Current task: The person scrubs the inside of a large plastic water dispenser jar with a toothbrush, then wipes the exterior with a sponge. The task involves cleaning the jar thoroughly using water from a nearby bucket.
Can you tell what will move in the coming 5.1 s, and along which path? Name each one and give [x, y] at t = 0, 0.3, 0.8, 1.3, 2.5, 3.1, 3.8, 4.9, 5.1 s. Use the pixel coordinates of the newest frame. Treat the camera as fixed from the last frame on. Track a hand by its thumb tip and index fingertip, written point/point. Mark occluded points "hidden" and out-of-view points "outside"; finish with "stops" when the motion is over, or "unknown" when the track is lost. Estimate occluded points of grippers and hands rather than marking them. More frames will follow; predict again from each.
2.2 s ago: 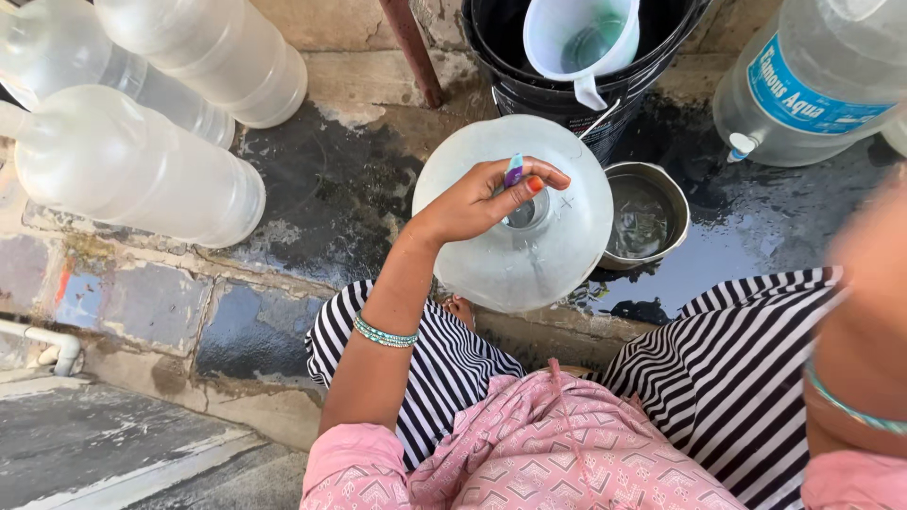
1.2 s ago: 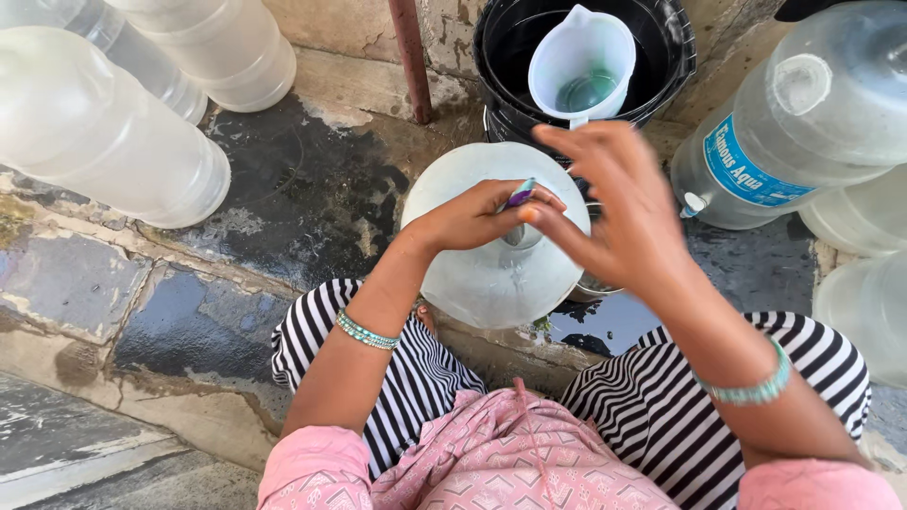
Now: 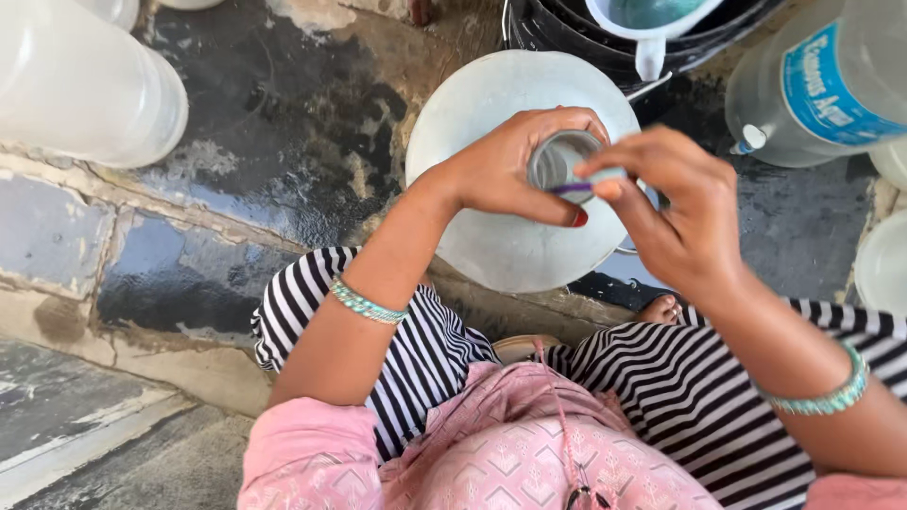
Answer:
purple and teal toothbrush: [572, 188] [600, 170] [684, 167] [660, 185] [546, 178] [557, 198] [587, 201] [551, 178] [554, 170]
large translucent plastic water jar: [527, 173] [531, 196] [530, 191] [528, 196] [516, 188] [515, 191] [521, 188] [519, 190] [515, 183]
left hand: [575, 220]/[598, 164] [583, 240]/[600, 188] [574, 221]/[596, 175] [566, 241]/[589, 192] [539, 222]/[563, 138] [550, 235]/[583, 162] [543, 231]/[576, 175] [540, 247]/[574, 171] [535, 229]/[579, 145]
right hand: [596, 177]/[596, 166] [668, 116]/[650, 127] [747, 100]/[726, 122] [728, 113]/[698, 126] [565, 156]/[569, 159] [579, 168]/[573, 168] [625, 175]/[629, 173] [581, 138]/[570, 156] [596, 133]/[573, 144]

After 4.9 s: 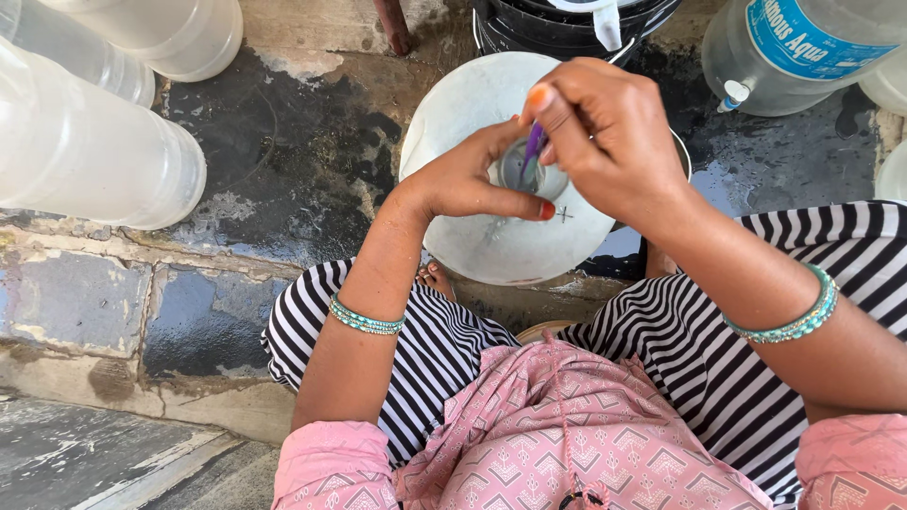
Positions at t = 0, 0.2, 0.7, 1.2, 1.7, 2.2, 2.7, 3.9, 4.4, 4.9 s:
purple and teal toothbrush: [533, 144] [531, 131] [531, 154] [529, 172] [533, 173] [585, 193] [524, 149] [526, 154] [522, 197] [561, 178]
large translucent plastic water jar: [510, 170] [504, 163] [509, 164] [506, 169] [508, 170] [502, 165] [492, 160] [499, 173] [504, 179] [499, 170]
left hand: [540, 218]/[559, 143] [530, 201]/[559, 118] [530, 203]/[552, 118] [528, 205]/[554, 130] [521, 201]/[549, 135] [520, 193]/[541, 142] [530, 180]/[527, 107] [543, 224]/[566, 145] [551, 244]/[563, 186] [540, 214]/[557, 158]
right hand: [552, 100]/[548, 122] [560, 86]/[545, 106] [527, 139]/[532, 130] [530, 149]/[524, 140] [532, 156]/[530, 145] [572, 195]/[591, 180] [548, 131]/[546, 128] [548, 106]/[546, 115] [541, 190]/[539, 174] [596, 155]/[605, 159]

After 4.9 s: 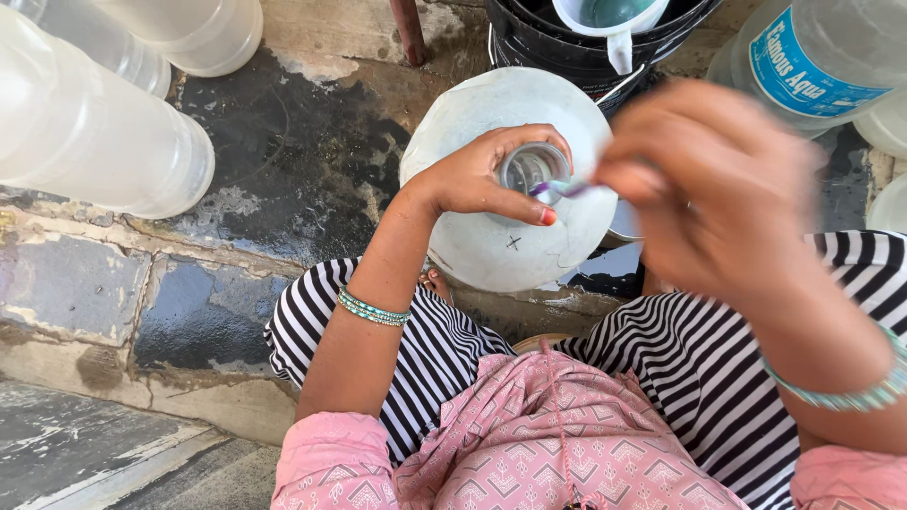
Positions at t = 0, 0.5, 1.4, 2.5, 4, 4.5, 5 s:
purple and teal toothbrush: [574, 188] [575, 188] [542, 201] [567, 198] [545, 179] [553, 184] [566, 184]
left hand: [547, 225]/[566, 172] [542, 224]/[564, 174] [533, 232]/[562, 175] [527, 242]/[556, 184] [543, 222]/[566, 135] [543, 233]/[580, 140] [537, 235]/[577, 147]
right hand: [610, 168]/[617, 172] [577, 159]/[588, 163] [580, 208]/[589, 204] [564, 249]/[587, 226] [552, 149]/[550, 149] [570, 161]/[574, 160] [555, 142]/[564, 140]

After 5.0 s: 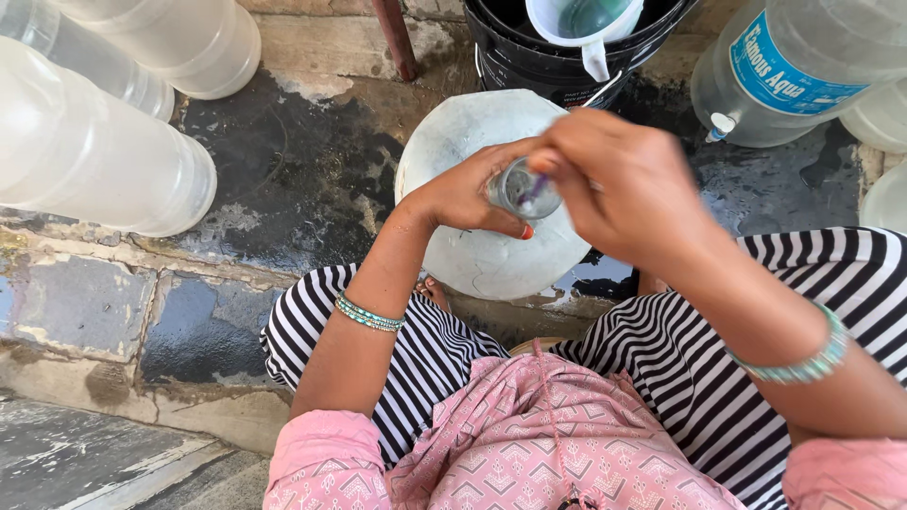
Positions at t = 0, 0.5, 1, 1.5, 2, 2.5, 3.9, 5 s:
purple and teal toothbrush: [537, 187] [534, 191] [547, 144] [530, 164] [526, 150] [538, 163] [615, 162] [563, 188]
left hand: [523, 239]/[558, 153] [533, 237]/[554, 171] [525, 218]/[556, 131] [554, 201]/[530, 104] [535, 199]/[535, 117] [549, 212]/[556, 114] [525, 208]/[556, 133] [521, 226]/[556, 158]
right hand: [524, 148]/[532, 146] [514, 158]/[527, 164] [571, 116]/[556, 120] [531, 148]/[533, 136] [524, 124]/[531, 121] [535, 133]/[540, 131] [645, 145]/[648, 147] [573, 197]/[583, 178]

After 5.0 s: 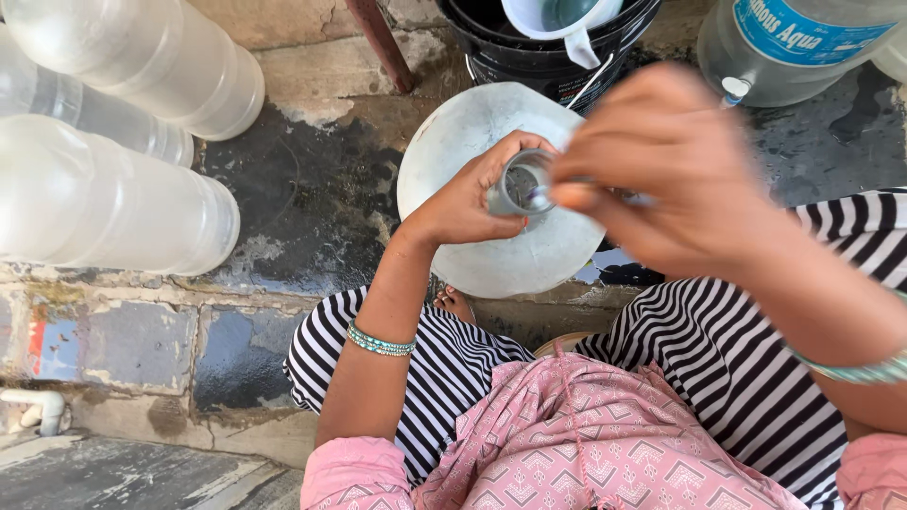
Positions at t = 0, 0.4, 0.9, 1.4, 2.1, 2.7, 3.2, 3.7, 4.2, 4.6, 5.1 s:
purple and teal toothbrush: [550, 193] [570, 200] [588, 204] [566, 169] [548, 142] [538, 189] [581, 181] [598, 178] [579, 183] [564, 173] [562, 183]
left hand: [525, 228]/[552, 155] [507, 228]/[540, 162] [515, 233]/[556, 183] [539, 238]/[563, 166] [554, 193]/[535, 128] [573, 241]/[573, 165] [562, 219]/[559, 155] [554, 217]/[556, 133] [547, 211]/[551, 137] [524, 219]/[551, 150] [532, 227]/[565, 167]
right hand: [561, 201]/[570, 179] [602, 207]/[608, 201] [567, 205]/[585, 191] [544, 231]/[541, 219] [564, 98]/[550, 124] [532, 166]/[541, 166] [600, 145]/[602, 153] [634, 142]/[630, 152] [635, 175]/[630, 177] [582, 127]/[593, 138] [570, 155]/[580, 158]

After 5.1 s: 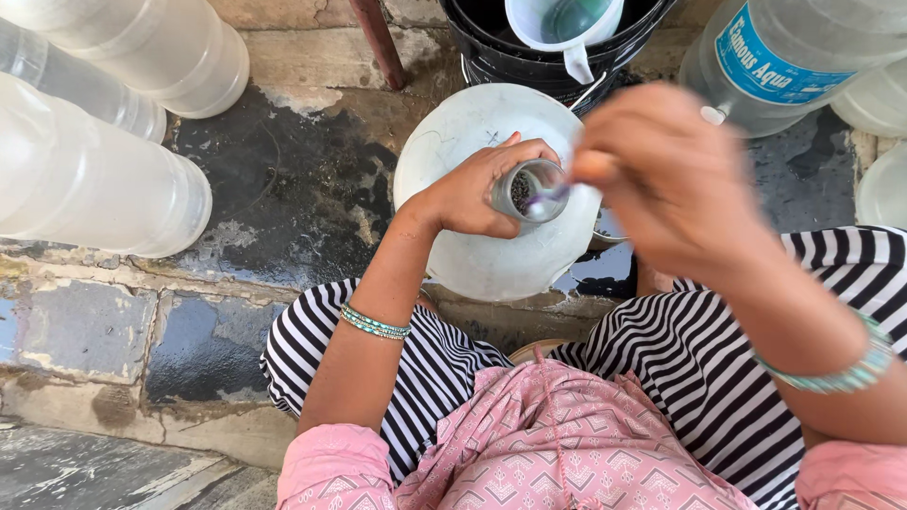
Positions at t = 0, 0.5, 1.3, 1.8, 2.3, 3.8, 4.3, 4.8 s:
purple and teal toothbrush: [558, 190] [551, 197] hidden hidden [545, 215] [521, 188] [520, 201] [521, 198]
left hand: [518, 232]/[555, 176] [501, 238]/[549, 183] [503, 246]/[557, 166] [502, 249]/[552, 171] [503, 250]/[551, 189] [503, 240]/[527, 184] [519, 243]/[544, 176] [509, 236]/[536, 167]
right hand: [569, 163]/[578, 167] [568, 190]/[575, 185] [528, 232]/[534, 206] [547, 250]/[558, 228] [510, 269]/[520, 230] [523, 160]/[518, 162] [517, 185]/[525, 177] [525, 185]/[532, 171]

